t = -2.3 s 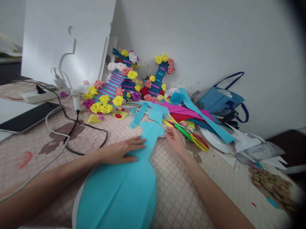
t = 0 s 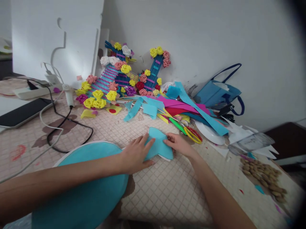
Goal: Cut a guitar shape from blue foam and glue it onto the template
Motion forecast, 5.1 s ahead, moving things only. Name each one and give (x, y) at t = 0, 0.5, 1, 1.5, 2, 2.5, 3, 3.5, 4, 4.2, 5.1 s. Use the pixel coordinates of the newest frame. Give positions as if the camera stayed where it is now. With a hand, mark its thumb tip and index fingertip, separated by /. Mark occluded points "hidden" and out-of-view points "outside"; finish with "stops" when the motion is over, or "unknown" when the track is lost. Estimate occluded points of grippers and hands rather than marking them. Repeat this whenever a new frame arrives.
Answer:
blue guitar-shaped foam cutout: (106, 178) (107, 181) (108, 178) (108, 174) (108, 173) (111, 172) (112, 172) (109, 173) (109, 168) (110, 167) (111, 165)
white guitar-shaped template: (98, 142) (118, 198) stops
left hand: (152, 161)/(154, 139) (149, 160)/(156, 146) (145, 161)/(154, 150) (154, 158)/(160, 148) unknown
right hand: (163, 142)/(166, 142) (171, 144)/(166, 138) (171, 157)/(165, 149) (171, 161)/(164, 152) (171, 161)/(165, 152) (175, 159)/(168, 154) (174, 162)/(167, 157) (174, 162)/(167, 157) (174, 162)/(166, 156) (175, 160)/(168, 154) (175, 163)/(167, 158)

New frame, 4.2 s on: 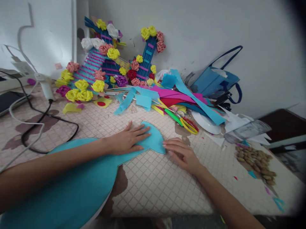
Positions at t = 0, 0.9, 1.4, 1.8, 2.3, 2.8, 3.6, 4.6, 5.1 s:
right hand: (170, 154)/(162, 148) (170, 157)/(161, 152) (170, 159)/(161, 152) (170, 158)/(161, 152) (170, 158)/(161, 152) (170, 158)/(161, 152) (159, 139)/(154, 140) (159, 142)/(153, 142) (159, 143)/(153, 142)

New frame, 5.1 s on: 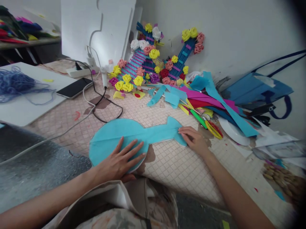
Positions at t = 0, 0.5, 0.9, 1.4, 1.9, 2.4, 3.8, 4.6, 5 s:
blue guitar-shaped foam cutout: (134, 138) (134, 140) (133, 138) (132, 139) (132, 139) (134, 140) (133, 142) (142, 141) (145, 143)
white guitar-shaped template: (142, 162) (142, 162) (142, 162) (142, 162) (142, 162) (142, 162) (142, 162) (134, 175) (137, 180)
left hand: (135, 178)/(145, 156) (131, 171)/(143, 161) (132, 173)/(142, 161) (131, 171)/(142, 160) (129, 169)/(142, 161) (123, 157)/(134, 143) (107, 133)/(113, 122) (109, 135)/(107, 129) (114, 130)/(113, 126)
right hand: (183, 135)/(178, 133) (183, 135)/(178, 134) (183, 135)/(178, 133) (179, 141)/(174, 134) (179, 141)/(173, 134) (183, 138)/(178, 129) (179, 141)/(173, 131) (183, 139)/(179, 128) (186, 138)/(182, 128)

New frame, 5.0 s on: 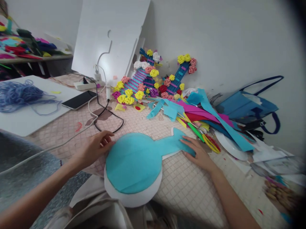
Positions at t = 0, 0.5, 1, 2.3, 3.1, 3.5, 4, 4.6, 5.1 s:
blue guitar-shaped foam cutout: (144, 156) (146, 156) (155, 137) (156, 141) (151, 153) (176, 153) (170, 150) (174, 143) (172, 143)
white guitar-shaped template: (136, 198) (138, 197) (147, 162) (146, 166) (165, 186) (139, 129) (136, 152) (177, 133) (177, 133)
left hand: (115, 143)/(113, 139) (112, 156)/(109, 147) (126, 131)/(125, 125) (140, 128)/(141, 122) (130, 149)/(131, 133) (164, 199)/(169, 182) (153, 177)/(160, 169) (133, 156)/(142, 147) (129, 147)/(139, 139)
right hand: (185, 152)/(180, 141) (189, 148)/(185, 137) (190, 143)/(188, 134) (184, 146)/(180, 140) (169, 146)/(173, 138) (171, 132)/(170, 133) (163, 133)/(163, 134) (150, 158)/(144, 143) (147, 157)/(143, 139)

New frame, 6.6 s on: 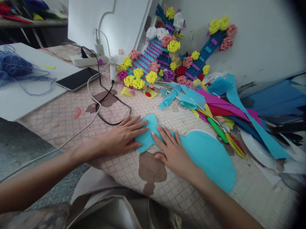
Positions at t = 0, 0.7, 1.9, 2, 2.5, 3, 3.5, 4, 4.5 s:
blue guitar-shaped foam cutout: (189, 148) (190, 147) (194, 145) (194, 145) (194, 145) (181, 145) (184, 144) stops
left hand: (141, 145)/(150, 130) (141, 149)/(152, 130) (146, 145)/(155, 128) (146, 146)/(155, 128) (152, 143)/(160, 130) (150, 143)/(159, 130) (151, 143)/(159, 130) (151, 143)/(159, 130) (163, 146)/(171, 133)
right hand: (153, 157)/(151, 134) (151, 156)/(151, 134) (160, 149)/(158, 132) (160, 149)/(158, 132) (164, 149)/(163, 129) (179, 156)/(176, 131) (181, 154)/(182, 127) (179, 153)/(178, 131) (196, 146)/(195, 126)

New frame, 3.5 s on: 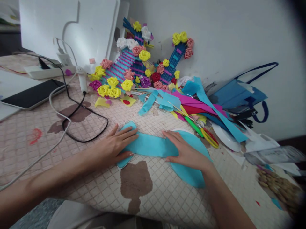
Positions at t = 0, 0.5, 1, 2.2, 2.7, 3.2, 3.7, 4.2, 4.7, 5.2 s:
left hand: (132, 154)/(140, 138) (132, 154)/(140, 138) (146, 155)/(152, 139) (144, 154)/(153, 143) (145, 154)/(153, 143) (145, 154)/(154, 141) (145, 153)/(153, 142) (146, 154)/(154, 142) (147, 149)/(153, 134) (129, 148)/(136, 133)
right hand: (164, 158)/(162, 131) (163, 157)/(159, 136) (176, 148)/(173, 128) (178, 147)/(175, 134) stops

